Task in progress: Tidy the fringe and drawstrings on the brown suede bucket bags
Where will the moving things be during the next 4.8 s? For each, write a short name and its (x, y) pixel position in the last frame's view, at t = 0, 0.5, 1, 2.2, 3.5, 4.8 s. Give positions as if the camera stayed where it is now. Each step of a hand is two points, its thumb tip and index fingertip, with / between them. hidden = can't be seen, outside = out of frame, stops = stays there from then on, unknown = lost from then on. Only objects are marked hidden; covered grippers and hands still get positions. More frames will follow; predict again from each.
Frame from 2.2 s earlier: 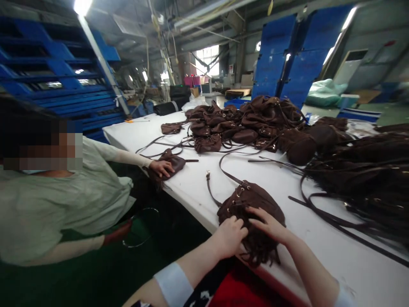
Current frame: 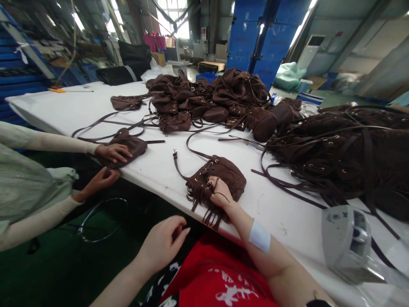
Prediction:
brown suede fringed bucket bag: (217, 182) (217, 184) (214, 184) (214, 185) (213, 187) (240, 168)
left hand: (189, 228)/(188, 229) (196, 201)/(200, 201) (171, 223)/(176, 229) (167, 229)/(166, 236) (193, 225)/(201, 217) (197, 227)/(203, 230)
right hand: (209, 188)/(206, 187) (204, 210)/(201, 187) (202, 205)/(200, 187) (190, 198)/(188, 192) (211, 193)/(209, 192) (232, 191)/(227, 187)

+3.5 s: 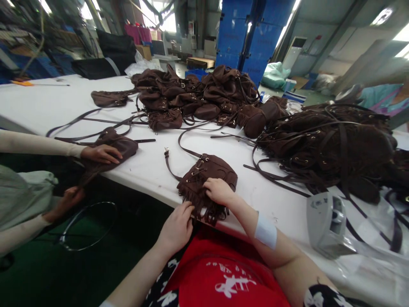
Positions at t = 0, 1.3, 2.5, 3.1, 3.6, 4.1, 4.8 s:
brown suede fringed bucket bag: (208, 182) (234, 163) (226, 173) (230, 172) (229, 175) (217, 182) (219, 173)
left hand: (190, 220)/(197, 212) (194, 222)/(200, 224) (187, 222)/(189, 229) (229, 187)/(233, 173) (212, 208)/(218, 207) (201, 228)/(202, 231) (209, 208)/(211, 197)
right hand: (207, 189)/(204, 187) (227, 185)/(222, 182) (229, 182)/(229, 182) (237, 175)/(232, 174) (236, 179)/(230, 177) (210, 203)/(200, 184) (211, 179)/(207, 170)

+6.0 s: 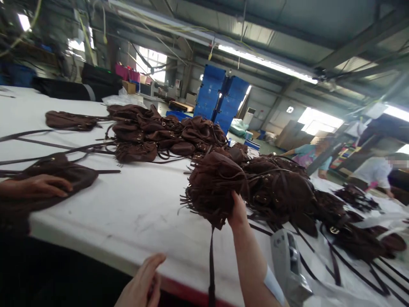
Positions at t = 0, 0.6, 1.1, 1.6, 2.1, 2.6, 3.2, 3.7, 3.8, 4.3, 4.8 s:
brown suede fringed bucket bag: (215, 186) (187, 228) (193, 228) (194, 240) (186, 239) (188, 246) (190, 251) (192, 235) (191, 234) (189, 240) (189, 240)
right hand: (230, 191)/(225, 186) (209, 226)/(205, 227) (250, 220)/(230, 216) (201, 225)/(208, 217) (206, 223)/(210, 224) (204, 223)/(208, 226) (203, 225)/(207, 227) (211, 219)/(213, 224) (210, 220)/(213, 224) (207, 221)/(211, 222) (203, 238)/(206, 219)

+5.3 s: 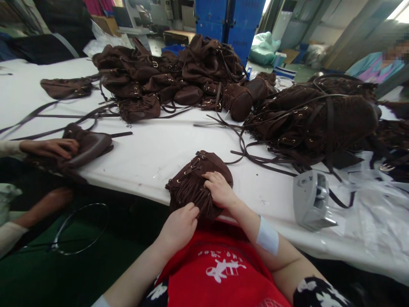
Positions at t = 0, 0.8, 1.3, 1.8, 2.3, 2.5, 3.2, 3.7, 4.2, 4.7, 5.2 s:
brown suede fringed bucket bag: (201, 183) (201, 183) (202, 180) (200, 179) (201, 181) (203, 179) (202, 181) (203, 179) (199, 182) (207, 173) (207, 171)
left hand: (192, 218)/(195, 225) (176, 245)/(183, 253) (183, 201)/(190, 199) (209, 202)/(213, 202) (179, 217)/(184, 221) (195, 193)/(199, 187) (175, 210)/(180, 213) (194, 183)/(196, 185) (177, 219)/(178, 227) (185, 206)/(187, 194) (191, 199)/(196, 202)
right hand: (207, 187)/(204, 187) (211, 184)/(205, 184) (205, 190)/(204, 190) (213, 196)/(205, 185) (211, 204)/(204, 190) (210, 202)/(207, 193) (211, 198)/(207, 193) (210, 198)/(207, 193) (208, 197)/(206, 194) (216, 177)/(213, 175) (216, 178)/(214, 175)

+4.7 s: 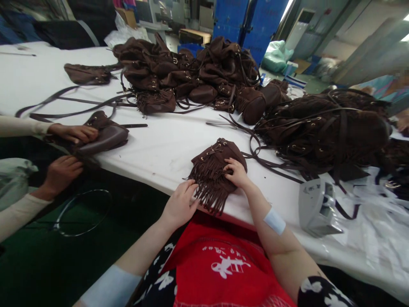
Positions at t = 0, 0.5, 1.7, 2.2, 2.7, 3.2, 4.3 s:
brown suede fringed bucket bag: (219, 170) (218, 168) (215, 172) (211, 174) (217, 169) (230, 166) (227, 167)
left hand: (197, 198)/(200, 187) (202, 193)/(206, 196) (186, 208)/(193, 208) (187, 211)/(190, 215) (202, 234)/(205, 242) (200, 174)/(202, 165) (205, 197)/(208, 201)
right hand: (225, 175)/(223, 172) (226, 176)/(224, 173) (224, 178)/(222, 176) (189, 187)/(177, 179) (202, 166)/(197, 165) (212, 163)/(208, 160) (229, 171)/(229, 164)

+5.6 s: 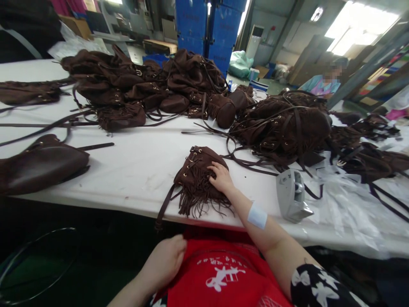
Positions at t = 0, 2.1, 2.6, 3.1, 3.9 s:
brown suede fringed bucket bag: (202, 176) (325, 100) stops
brown suede fringed bucket bag: (222, 111) (222, 111) (214, 114) (222, 158) (217, 161)
right hand: (210, 177)/(208, 169) (243, 94)/(252, 90) (207, 116)/(210, 115) (240, 133)/(232, 136) (234, 156)/(229, 158)

